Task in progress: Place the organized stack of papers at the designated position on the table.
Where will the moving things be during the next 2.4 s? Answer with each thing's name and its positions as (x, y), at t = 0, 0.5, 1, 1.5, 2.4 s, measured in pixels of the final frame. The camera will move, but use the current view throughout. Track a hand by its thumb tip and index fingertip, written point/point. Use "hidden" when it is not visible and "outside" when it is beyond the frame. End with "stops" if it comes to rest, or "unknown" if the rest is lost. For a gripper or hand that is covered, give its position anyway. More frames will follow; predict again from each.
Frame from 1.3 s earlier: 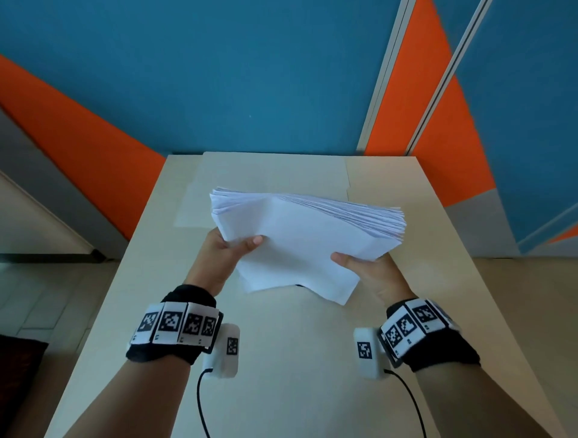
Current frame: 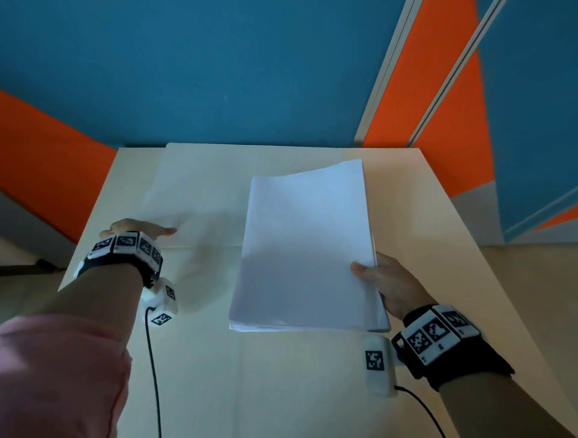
stack of white papers: (309, 251) (321, 275) (349, 308) (328, 317) (329, 325)
beige manila folder: (246, 196) (246, 218) (262, 310) (251, 324) (254, 388)
left hand: (180, 230)/(128, 236) (144, 264)/(130, 262) (117, 394)/(102, 384) (107, 420)/(94, 406) (8, 415)/(86, 403)
right hand: (353, 266)/(347, 259) (368, 288)/(362, 281) (400, 326)/(392, 317) (377, 332)/(371, 322) (386, 322)/(401, 339)

